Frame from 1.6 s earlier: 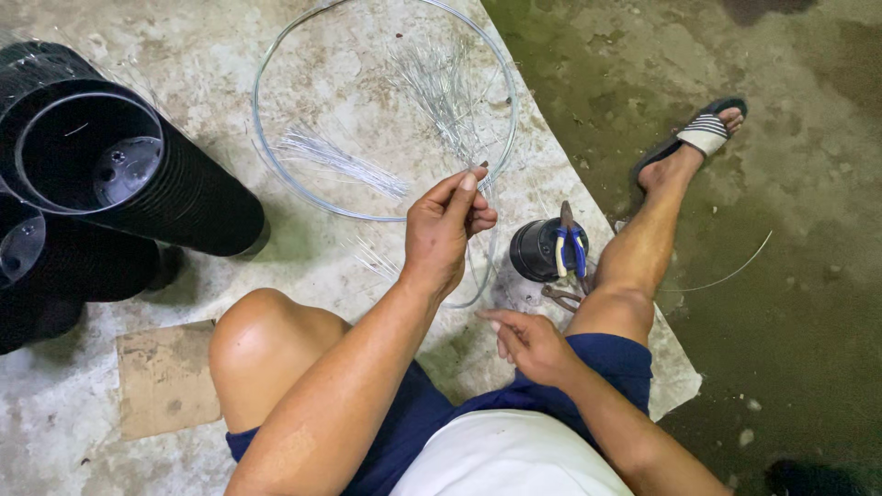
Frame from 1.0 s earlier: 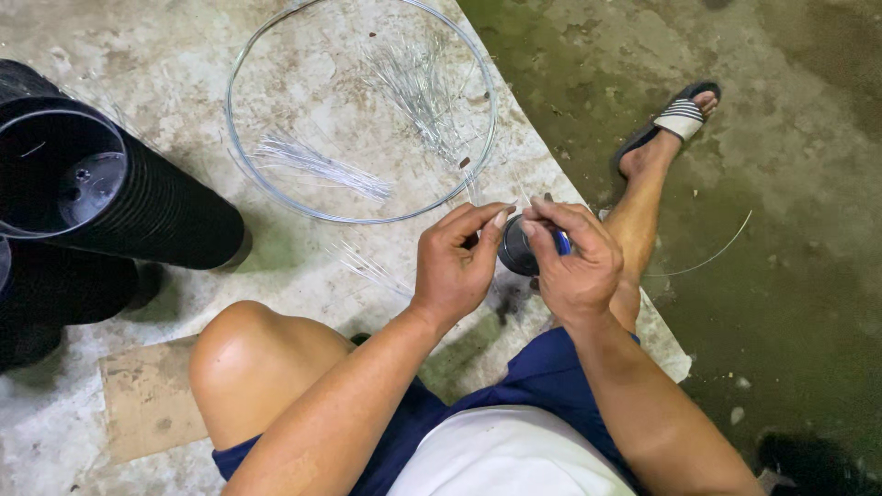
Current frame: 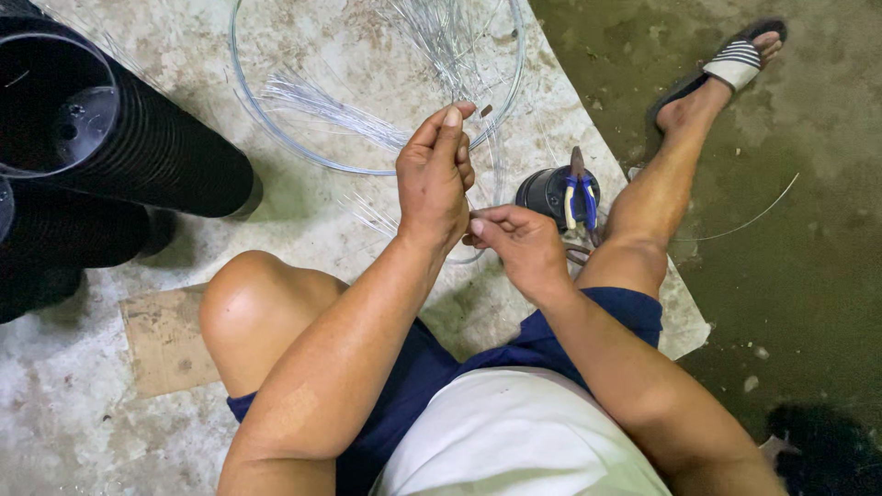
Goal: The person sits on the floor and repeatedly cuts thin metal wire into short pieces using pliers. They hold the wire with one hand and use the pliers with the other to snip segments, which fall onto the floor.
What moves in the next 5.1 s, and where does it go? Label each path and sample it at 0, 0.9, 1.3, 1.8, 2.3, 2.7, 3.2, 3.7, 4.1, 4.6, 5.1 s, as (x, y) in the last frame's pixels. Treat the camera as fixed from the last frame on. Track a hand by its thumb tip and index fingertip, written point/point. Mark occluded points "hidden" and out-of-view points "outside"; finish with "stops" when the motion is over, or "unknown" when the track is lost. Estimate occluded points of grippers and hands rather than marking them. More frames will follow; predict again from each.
bunch of long thin wire strands: (469, 193) (441, 162) (447, 167) (529, 237) (548, 228) (549, 228) (551, 222) (552, 228) (552, 228) (558, 225) (573, 237)
left hand: (453, 115)/(471, 111) (388, 82)/(400, 73) (375, 72)/(389, 85) (398, 67)/(382, 52) (542, 226)/(543, 217) (546, 225)/(546, 228) (547, 215)/(547, 217) (543, 225)/(541, 224) (547, 231)/(537, 231) (554, 222)/(538, 234) (566, 243)/(553, 247)
right hand: (477, 227)/(471, 217) (501, 252)/(503, 263) (512, 258)/(513, 268) (533, 238)/(531, 244) (552, 240)/(552, 239) (556, 234)/(549, 234) (562, 232)/(559, 234) (558, 235)/(556, 237) (553, 235)/(551, 237) (567, 242)/(572, 225) (582, 247)/(576, 251)

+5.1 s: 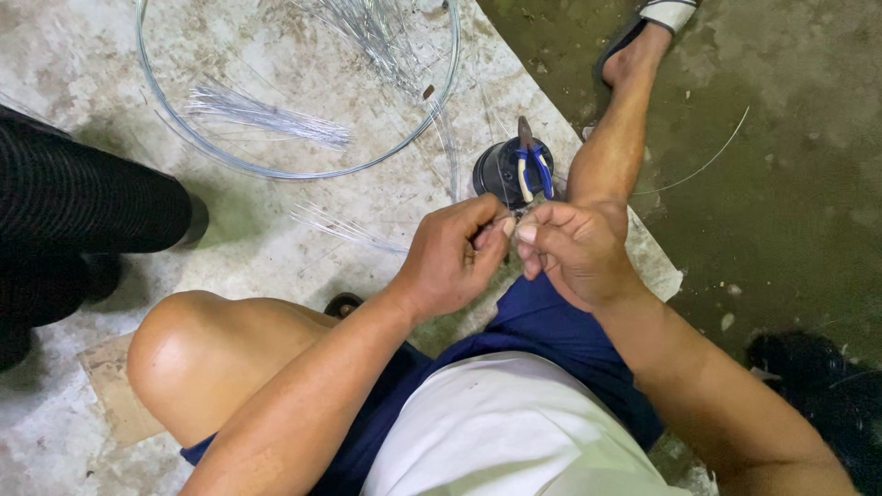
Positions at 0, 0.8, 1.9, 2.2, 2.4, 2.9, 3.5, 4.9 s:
bunch of long thin wire strands: (514, 220) (512, 219) (516, 219) (534, 226) (540, 229) (454, 122) (244, 43) (451, 136)
left hand: (505, 230)/(493, 236) (502, 229)/(496, 229) (505, 233)/(513, 205) (513, 237)/(517, 225) (522, 244)/(526, 238) (424, 136)/(437, 124) (250, 65)/(272, 57) (439, 141)/(445, 134)
right hand: (527, 228)/(522, 233) (532, 224)/(527, 227) (530, 226)/(532, 220) (558, 219)/(557, 229) (561, 215)/(562, 226) (493, 60)/(466, 83) (362, 136)/(360, 124) (502, 138)/(504, 132)

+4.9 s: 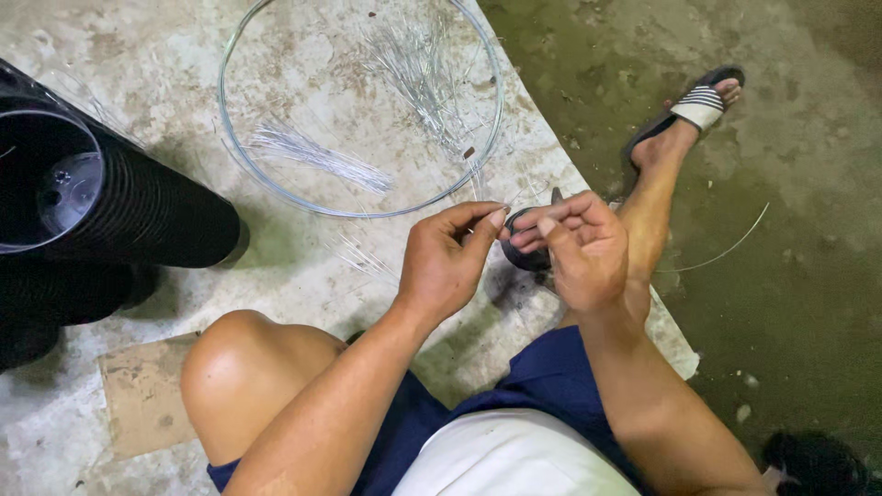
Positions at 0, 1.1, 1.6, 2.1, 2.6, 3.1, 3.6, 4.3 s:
bunch of long thin wire strands: (506, 214) (549, 253) (554, 252) (565, 267) (560, 273) (544, 261) (560, 300) (544, 261)
short metal wire piece: (531, 225) (560, 244) (576, 245) (590, 262) (591, 268) (565, 252) (576, 305) (560, 254)
left hand: (498, 217)/(502, 211) (541, 262)/(542, 248) (543, 267)/(548, 255) (553, 280)/(559, 270) (551, 282)/(557, 274) (534, 265)/(535, 257) (546, 309)/(549, 301) (534, 271)/(537, 256)
right hand: (547, 221)/(549, 216) (573, 244)/(573, 241) (578, 250)/(579, 249) (595, 273)/(584, 264) (585, 269)/(582, 262) (552, 280)/(557, 274) (575, 286)/(571, 275) (557, 277)/(557, 269)

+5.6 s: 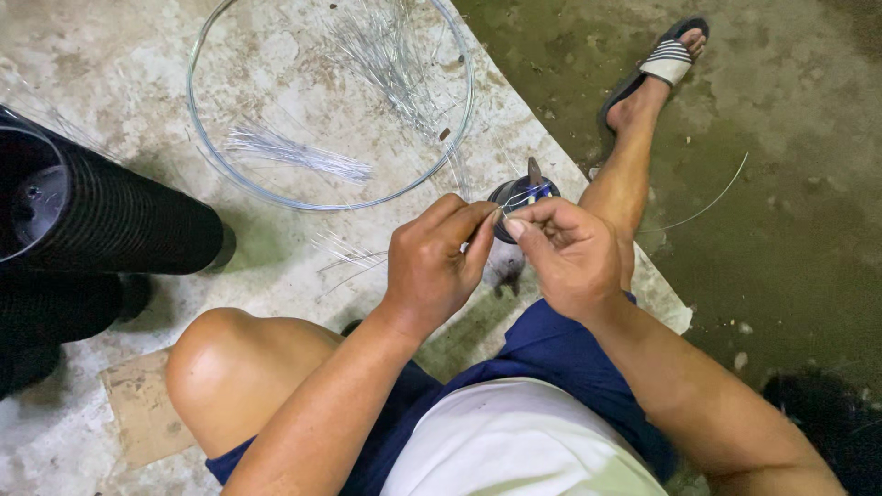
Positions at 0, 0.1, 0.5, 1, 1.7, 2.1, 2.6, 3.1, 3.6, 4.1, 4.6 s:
bunch of long thin wire strands: (502, 211) (501, 214) (523, 249) (510, 229) (509, 224) (506, 242) (514, 258) (528, 278) (518, 252) (518, 264) (554, 311)
short metal wire piece: (520, 198) (519, 202) (541, 247) (533, 223) (524, 215) (507, 236) (489, 258) (544, 280) (512, 251) hidden hidden
left hand: (494, 221)/(495, 209) (494, 224)/(495, 209) (508, 255)/(512, 249) (501, 241)/(503, 230) (501, 235)/(500, 225) (498, 255)/(500, 245) (509, 268)/(507, 260) (509, 290)/(520, 273) (505, 261)/(506, 253) (511, 277)/(507, 266) (538, 326)/(536, 315)
right hand: (515, 226)/(513, 223) (517, 232)/(518, 227) (529, 237)/(531, 236) (522, 238)/(511, 241) (517, 234)/(526, 232) (525, 248)/(521, 235) (530, 254)/(522, 255) (531, 265)/(538, 276) (525, 261)/(535, 245) (532, 271)/(536, 261) (563, 323)/(564, 323)

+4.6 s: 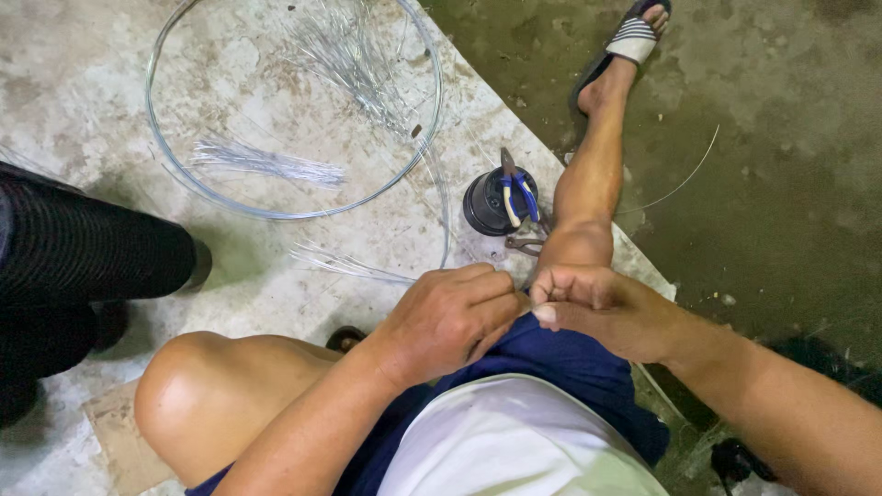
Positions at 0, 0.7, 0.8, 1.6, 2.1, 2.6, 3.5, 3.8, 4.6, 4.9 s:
blue and cream handled pliers: (514, 185) (514, 185) (514, 185) (514, 185) (509, 181) (497, 177) (430, 223) (435, 226) (443, 233) (449, 234)
bunch of long thin wire strands: (531, 307) (514, 281) (508, 261) (461, 146) (399, 63) (437, 73) (480, 105) stops
left hand: (513, 325)/(509, 315) (500, 286)/(495, 283) (490, 261)/(490, 253) (451, 211)/(454, 218) (404, 163)/(401, 156) (400, 172)/(399, 162) (428, 201)/(419, 187) (429, 200)/(421, 187) (430, 200)/(427, 191) (430, 199)/(427, 191)
right hand: (543, 317)/(544, 317) (533, 292)/(534, 285) (534, 273)/(534, 266) (494, 180)/(504, 173) (499, 220)/(524, 174) (515, 196)/(526, 179) (488, 256)/(479, 248) (489, 255)/(490, 247) (491, 259)/(488, 250) (489, 262)/(481, 253)

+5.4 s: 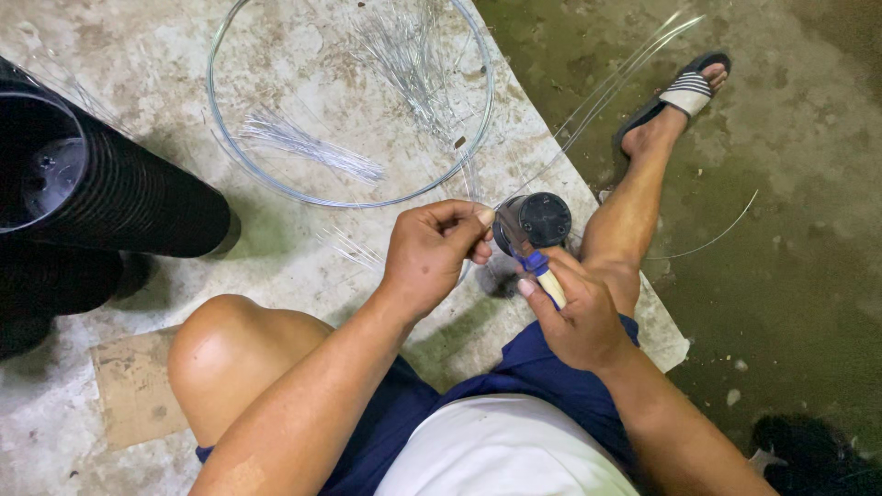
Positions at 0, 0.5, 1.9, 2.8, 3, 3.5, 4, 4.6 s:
bunch of long thin wire strands: (562, 152) (567, 155) (582, 177) (574, 164) (569, 158) (564, 151) (573, 169) (571, 164)
short metal wire piece: (489, 214) (486, 228) (488, 247) (490, 233) (492, 227) stops
left hand: (487, 216)/(494, 222) (487, 217)/(493, 226) (496, 229)/(502, 239) (490, 219)/(497, 223) (490, 220)/(496, 225) (496, 223)/(497, 222) (492, 223)/(496, 230) (499, 223)/(502, 230)
right hand: (525, 283)/(520, 267) (527, 290)/(518, 278) (530, 289)/(532, 276) (535, 288)/(530, 276) (533, 290)/(525, 276) (526, 290)/(519, 276) (528, 288)/(528, 275) (532, 290)/(526, 283)

